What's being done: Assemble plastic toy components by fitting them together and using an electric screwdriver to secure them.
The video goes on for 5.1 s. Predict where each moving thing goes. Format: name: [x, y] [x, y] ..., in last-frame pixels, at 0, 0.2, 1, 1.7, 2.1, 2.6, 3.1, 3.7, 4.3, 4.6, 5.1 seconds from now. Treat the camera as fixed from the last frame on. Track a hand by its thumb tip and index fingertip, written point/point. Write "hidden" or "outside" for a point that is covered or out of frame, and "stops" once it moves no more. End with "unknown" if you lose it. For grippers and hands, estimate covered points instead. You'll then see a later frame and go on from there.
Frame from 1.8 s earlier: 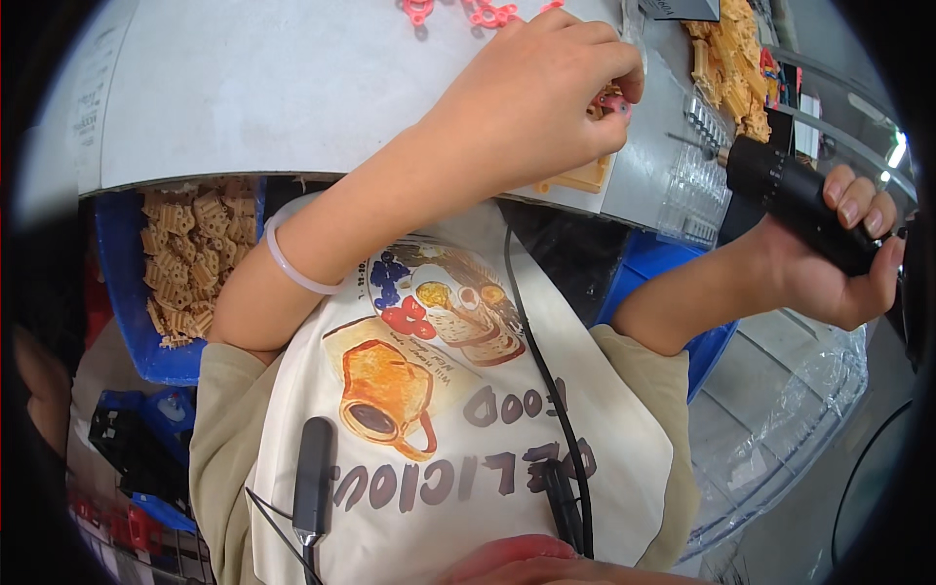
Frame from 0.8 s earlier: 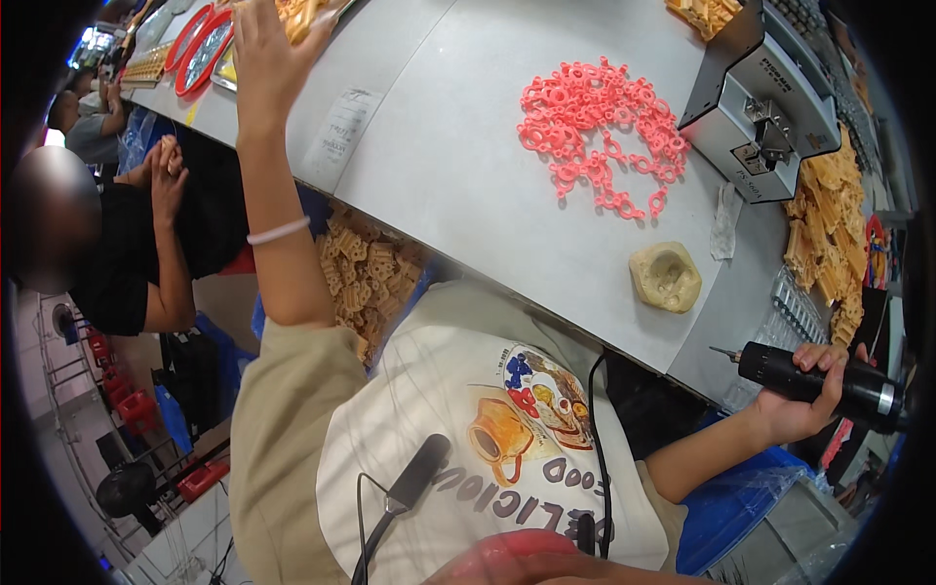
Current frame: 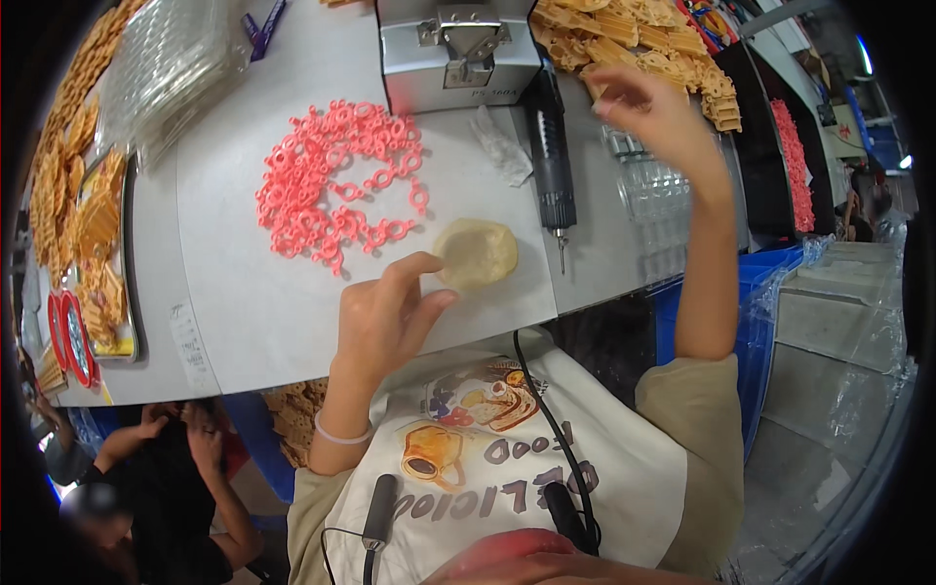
tan plastic toy housing: hidden hidden [617, 14] [655, 95] [471, 270] [474, 286] [468, 282] [469, 283] [472, 289] [471, 295] [484, 286]
small metal motor: hidden hidden hidden hidden hidden hidden hidden [711, 255] [662, 222] [479, 254] [488, 258]
left hand: [452, 296]/[431, 260] [442, 285]/[425, 249] [425, 268]/[412, 232] [436, 278]/[426, 241] [499, 332]/[465, 212] [505, 353]/[483, 227] [491, 321]/[467, 217] [476, 331]/[470, 212] [495, 338]/[483, 215] [500, 338]/[482, 212] [491, 334]/[471, 207]
right hand: [596, 111]/[587, 80] [584, 2]/outside [601, 24]/outside [659, 98]/[679, 35] [491, 305]/[519, 271] [522, 272]/[509, 231] [688, 252]/[691, 232] [691, 251]/[709, 246] [665, 229]/[664, 202] [491, 260]/[471, 237] [494, 214]/[489, 194]

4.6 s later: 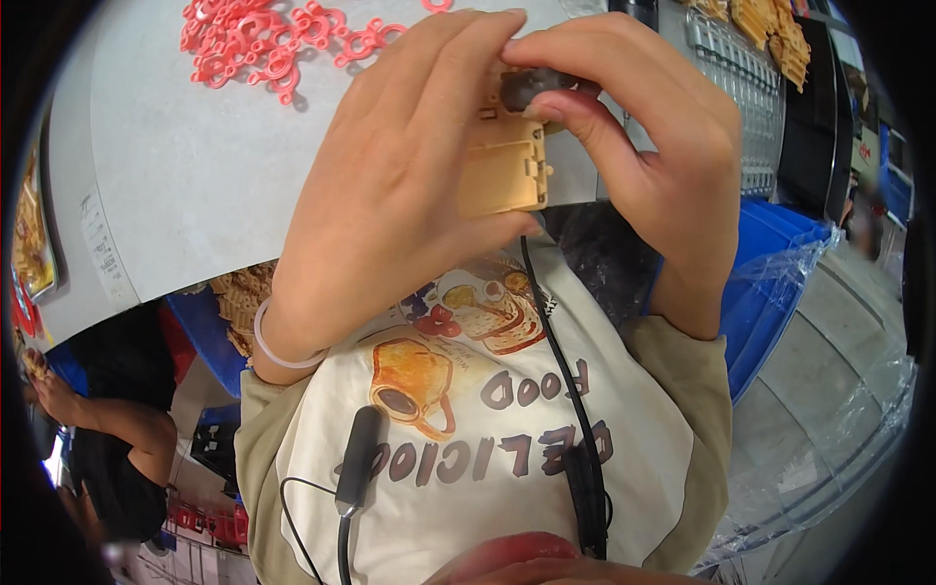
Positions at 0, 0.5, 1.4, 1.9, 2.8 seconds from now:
tan plastic toy housing: [500, 149] [524, 139] [512, 143] [506, 148] [503, 141]
small metal motor: [529, 88] [538, 98] [530, 100] [519, 99] [500, 97]
pink plastic ring bracket: hidden hidden [585, 60] [508, 118] [516, 95]
left hand: [522, 219]/[559, 23] [510, 211]/[539, 13] [503, 212]/[532, 25] [511, 215]/[531, 22] [507, 212]/[512, 21]
right hand: [544, 102]/[526, 58] [579, 32]/outside [595, 71]/[588, 46] [533, 150]/[521, 97] [530, 117]/[554, 97]

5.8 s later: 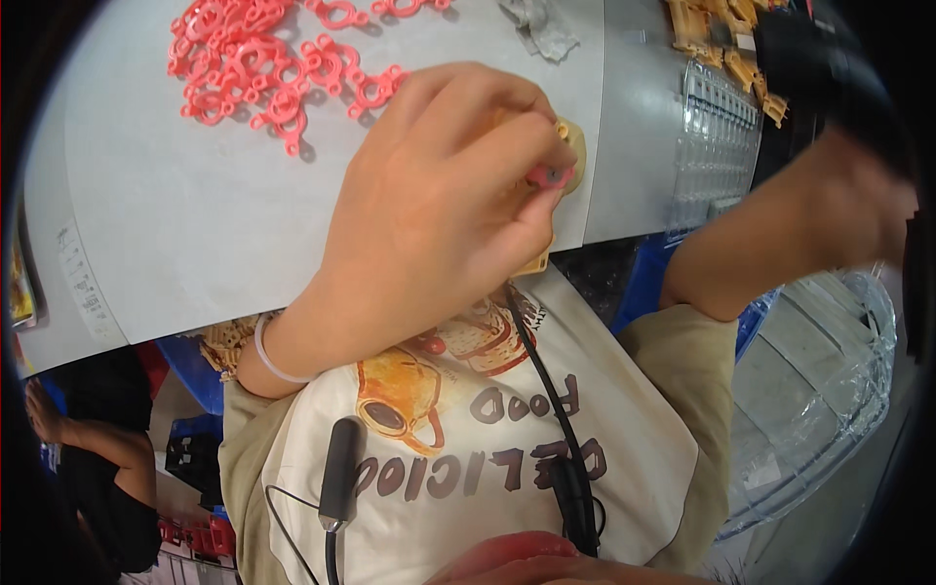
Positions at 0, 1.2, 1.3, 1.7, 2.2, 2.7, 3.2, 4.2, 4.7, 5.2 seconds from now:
black electric screwdriver: [834, 73] [733, 257] [734, 254] [745, 269] [753, 276] [715, 296] [875, 148] hidden hidden [786, 84]
tan plastic toy housing: [532, 197] [475, 208] [480, 206] [478, 211] [479, 217] [486, 219] [505, 217] [515, 195] [502, 228] [489, 205]
small metal motor: [553, 175] [514, 186] [519, 184] [516, 189] [520, 192] [527, 199] [527, 205] hidden hidden [525, 171]
pink plastic ring bracket: [546, 177] [508, 187] [512, 185] [511, 190] [515, 193] [521, 201] [521, 206] [524, 201] [526, 199] [515, 172]
left hand: [520, 188]/[544, 157] [491, 197]/[510, 177] [493, 197]/[512, 175] [492, 200]/[514, 180] [496, 200]/[519, 186] [502, 201]/[519, 181] [496, 214]/[510, 191] [511, 224]/[528, 198] [521, 215]/[531, 188] [508, 189]/[509, 153]
right hand: [887, 169]/[881, 149] [859, 360]/[851, 315] [857, 368]/[850, 322] [857, 418]/[846, 377] [859, 430]/[846, 396] [813, 484]/[797, 439] unknown

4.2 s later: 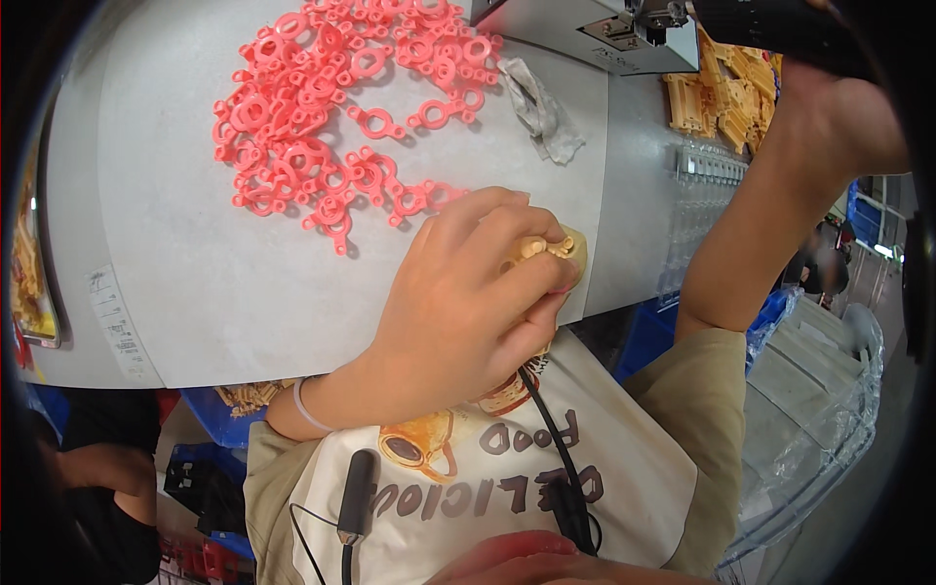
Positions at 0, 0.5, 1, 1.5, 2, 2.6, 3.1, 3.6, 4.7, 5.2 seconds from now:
black electric screwdriver: [790, 29] [777, 80] [737, 175] [630, 326] [629, 322] [627, 312] [772, 340] [767, 311] [601, 146] [601, 146]
tan plastic toy housing: [541, 271] [531, 297] [518, 278] [525, 276] [531, 273] [530, 271] [162, 312] hidden hidden hidden
tan plastic toy housing: hidden hidden hidden hidden hidden hidden hidden hidden [642, 7] [724, 85]
pink plastic ring bracket: [548, 274] [550, 272] [538, 250] [542, 254] [545, 256] [542, 251] hidden hidden hidden hidden
left hand: [538, 293]/[553, 273] [545, 285]/[554, 264] [532, 264]/[533, 236] [541, 268]/[546, 242] [533, 263]/[545, 237] [533, 260]/[546, 229] [534, 291]/[543, 231] unknown

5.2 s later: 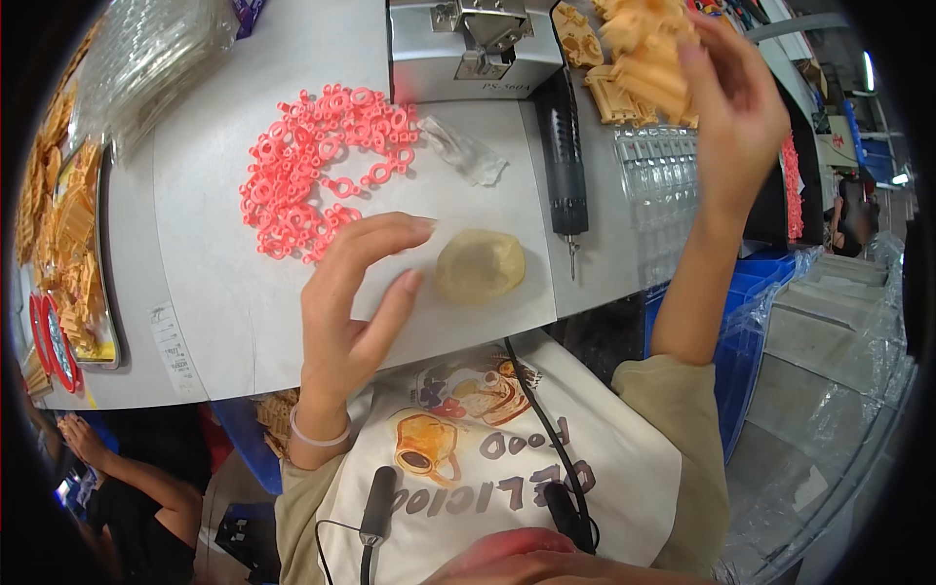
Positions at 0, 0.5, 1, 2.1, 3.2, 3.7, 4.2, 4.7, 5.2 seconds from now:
tan plastic toy housing: [654, 56] [463, 280] [475, 285] [467, 316] [476, 300] [492, 297] [486, 300] [486, 295] [487, 309]
small metal motor: hidden hidden hidden [707, 244] [485, 270] [502, 267] [495, 272] [496, 265] [491, 262]
pink plastic ring bracket: hidden hidden hidden hidden hidden hidden [414, 156] [530, 260] [505, 279]
left hand: [417, 284]/[419, 223] [425, 257]/[405, 179] [489, 336]/[499, 234] [477, 368]/[488, 268] [493, 340]/[478, 223] [492, 337]/[484, 221] [497, 343]/[484, 229] [498, 337]/[484, 217] [501, 327]/[483, 227]
right hand: [672, 50]/[686, 22] [544, 306]/[547, 261] [523, 290]/[521, 230] [706, 241]/[716, 239] [499, 280]/[490, 265] [509, 203]/[480, 182] [425, 160]/[406, 154] [519, 248]/[506, 238] [535, 286]/[494, 274]

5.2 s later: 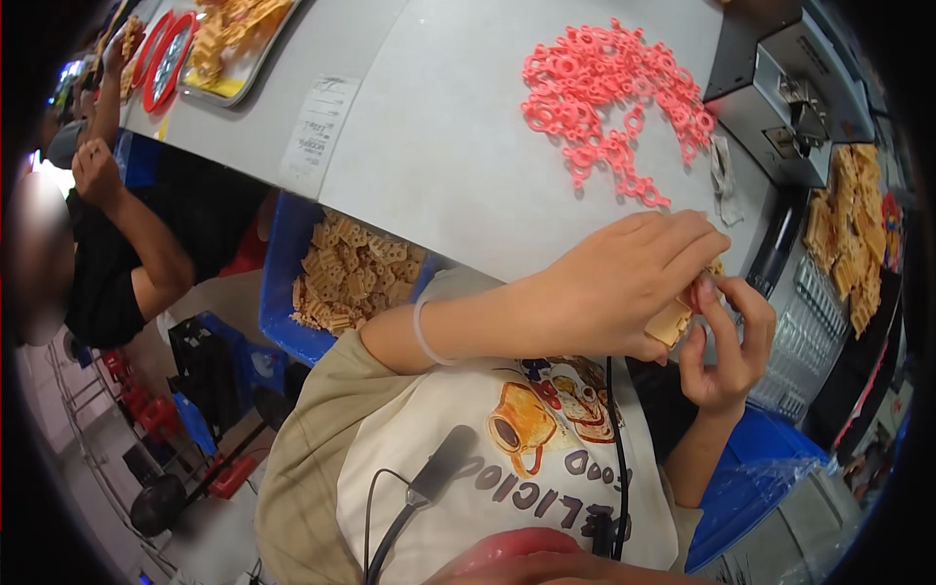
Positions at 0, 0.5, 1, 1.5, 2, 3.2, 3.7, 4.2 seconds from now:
black electric screwdriver: [775, 246] [775, 246] [775, 246] [775, 246] [775, 246] hidden hidden [872, 142]
tan plastic toy housing: [676, 310] [677, 309] [677, 294] [676, 297] [684, 300] [700, 306] [705, 302] hidden
pink plastic ring bracket: [698, 297] [700, 282] [695, 272] [699, 274] [706, 276] hidden hidden hidden
left hand: [666, 333]/[727, 245] [662, 333]/[728, 249] [653, 330]/[729, 238] [656, 345]/[729, 243] [692, 307]/[732, 251] [686, 306]/[707, 294] [685, 310]/[710, 298] [696, 307]/[708, 291]
right hand: [705, 320]/[704, 286] [705, 288]/[719, 270] [694, 286]/[715, 275] [693, 286]/[714, 280] [792, 236]/[826, 217] unknown

